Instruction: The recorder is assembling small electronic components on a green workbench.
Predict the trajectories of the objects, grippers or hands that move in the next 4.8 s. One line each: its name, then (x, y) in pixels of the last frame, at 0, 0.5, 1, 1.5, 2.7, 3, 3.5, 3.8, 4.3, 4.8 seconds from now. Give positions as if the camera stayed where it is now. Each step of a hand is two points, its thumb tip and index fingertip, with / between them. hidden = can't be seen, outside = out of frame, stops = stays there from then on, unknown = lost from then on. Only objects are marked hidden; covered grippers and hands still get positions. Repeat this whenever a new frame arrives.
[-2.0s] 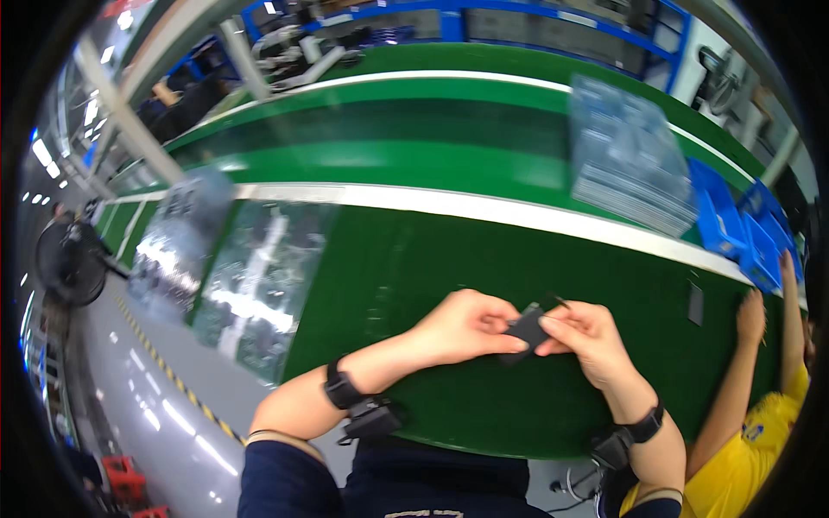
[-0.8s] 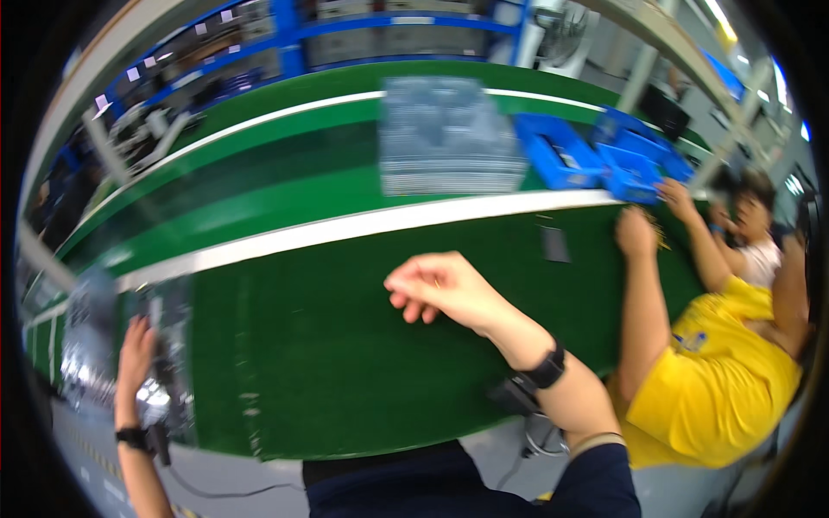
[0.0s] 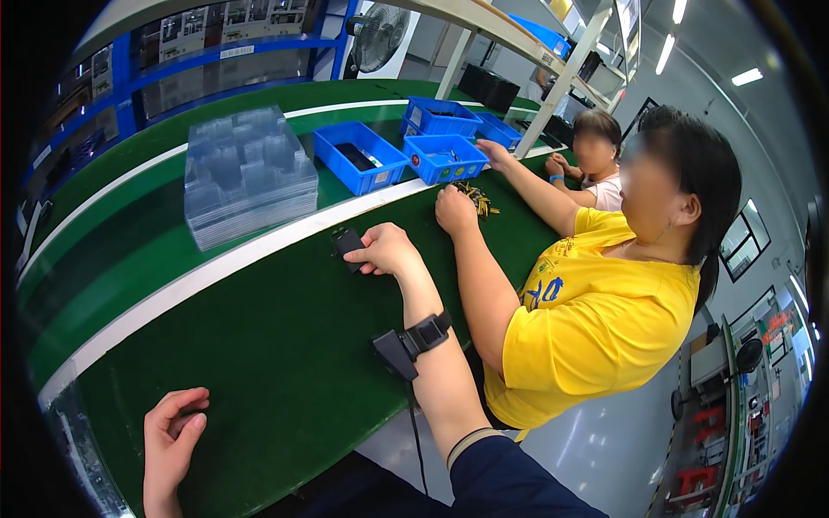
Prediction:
black battery with flex cable: (351, 250) (196, 393) (194, 405) (195, 403) (209, 409) (213, 410) (214, 412) (200, 405) stops
left hand: (204, 426)/(204, 396) (200, 411)/(204, 408) (186, 410)/(187, 411) (185, 408)/(187, 410) (217, 414)/(213, 398) (220, 415)/(214, 402) (219, 415)/(214, 399) (198, 406)/(197, 392) (208, 410)/(203, 399) (200, 405)/(199, 394)
right hand: (348, 261)/(363, 253) (213, 414)/(223, 396) (314, 258)/(312, 249) (320, 257)/(318, 257) (220, 384)/(213, 375) (222, 388)/(216, 383) (219, 396)/(219, 391) (224, 387)/(216, 378) (226, 379)/(220, 384) (231, 372)/(210, 365)

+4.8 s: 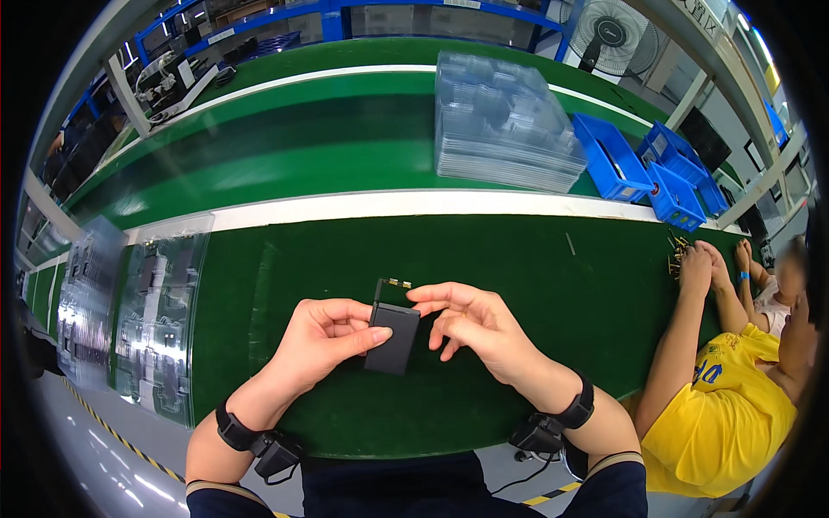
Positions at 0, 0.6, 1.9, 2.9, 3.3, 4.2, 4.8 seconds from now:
black battery with flex cable: (391, 339) (397, 348) (391, 344) (318, 341) (163, 272) (203, 269) hidden
left hand: (383, 332)/(386, 319) (389, 346)/(394, 330) (384, 337)/(389, 321) (323, 331)/(322, 312) (168, 259)/(166, 252) (279, 456)/(283, 454) (325, 438)/(328, 434)
right hand: (444, 316)/(417, 296) (418, 323)/(408, 323) (411, 347)/(393, 306) (428, 313)/(415, 305) (421, 322)/(408, 313) (450, 344)/(430, 325) outside

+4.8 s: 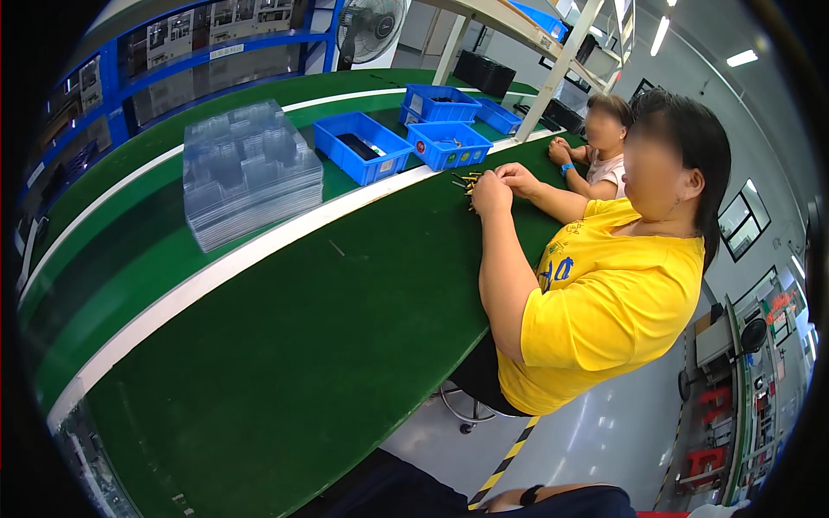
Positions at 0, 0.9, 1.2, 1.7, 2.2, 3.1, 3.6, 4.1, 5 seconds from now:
left hand: outside/(266, 515) outside outside outside outside outside outside outside (474, 474)/(469, 477)

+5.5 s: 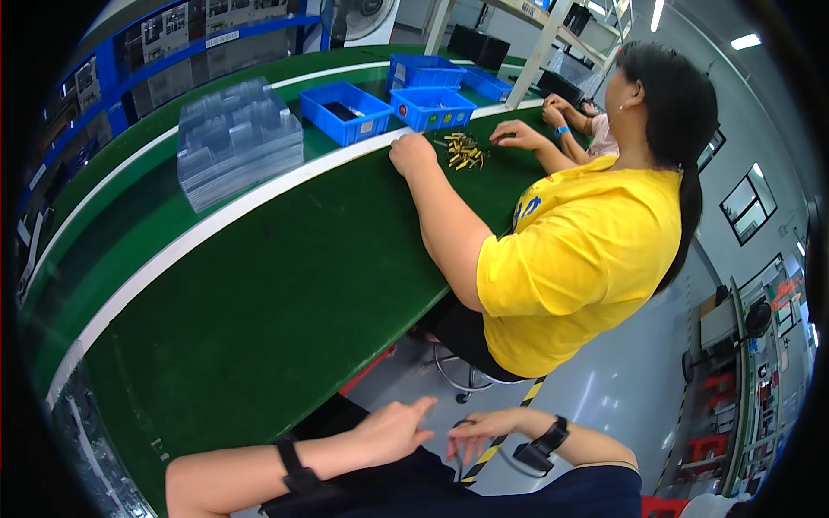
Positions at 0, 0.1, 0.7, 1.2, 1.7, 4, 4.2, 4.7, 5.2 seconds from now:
left hand: (431, 431)/(431, 409) (404, 420)/(409, 396) (287, 403)/(291, 392) (245, 385)/(251, 367) (213, 305)/(224, 300) (163, 277)/(167, 292) (158, 284)/(163, 284) (164, 297)/(170, 301) (178, 323)/(169, 327)
right hand: (452, 431)/(450, 452) (496, 421)/(499, 440) (716, 387)/(704, 387) (530, 416)/(527, 407) (261, 218)/(271, 219) (188, 285)/(185, 277) (172, 294)/(172, 291) (194, 292)/(183, 278) (191, 309)/(195, 305)

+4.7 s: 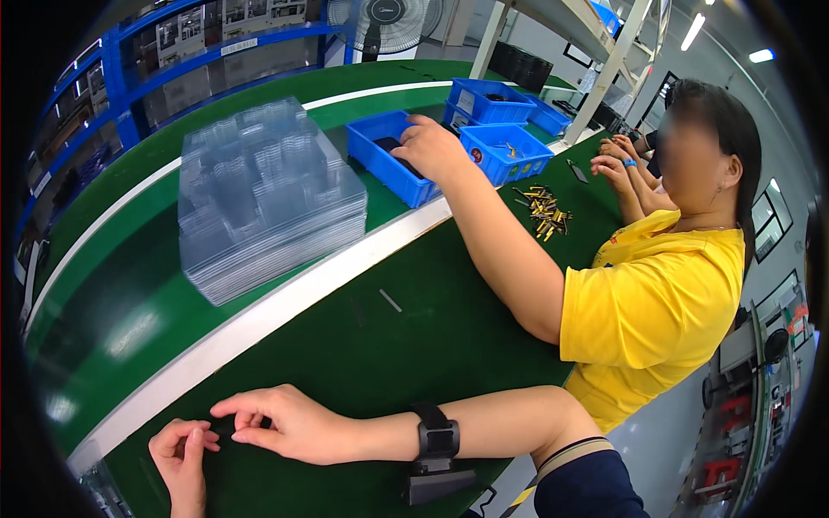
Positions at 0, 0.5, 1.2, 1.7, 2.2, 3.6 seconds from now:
left hand: (196, 427)/(204, 428) (218, 451)/(208, 455) (223, 460)/(202, 456) (221, 454)/(215, 453) (229, 457)/(208, 457) (240, 432)/(239, 423)
right hand: (241, 436)/(220, 415) (239, 451)/(243, 446) (243, 449)/(243, 442) (247, 453)/(253, 447) (248, 451)/(252, 445) (252, 437)/(250, 425)

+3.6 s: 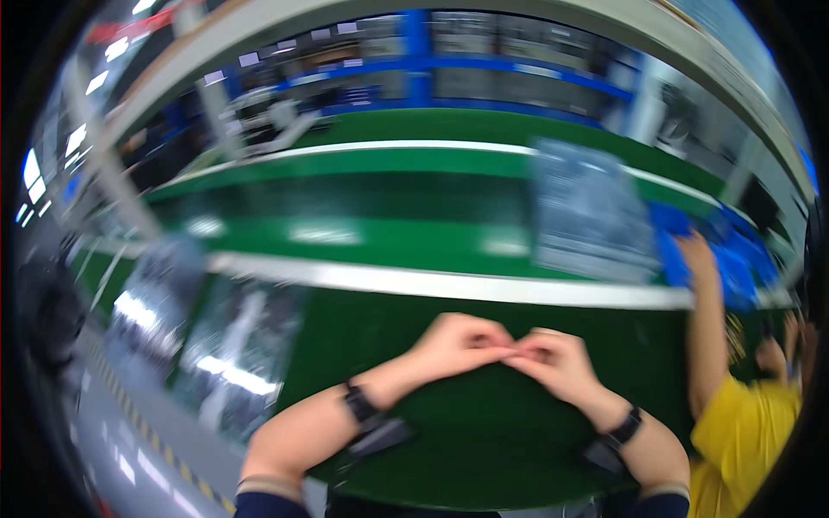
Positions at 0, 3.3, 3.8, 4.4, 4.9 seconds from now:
small black adhesive strip: hidden hidden (505, 352) (481, 384) (477, 386)
left hand: (508, 353)/(506, 348) (494, 343)/(497, 343) (466, 357)/(475, 348) (474, 389)/(478, 377) (466, 390)/(467, 380)
right hand: (513, 362)/(515, 355) (538, 340)/(534, 331) (516, 363)/(515, 355) (493, 391)/(489, 384) (493, 392)/(492, 388)

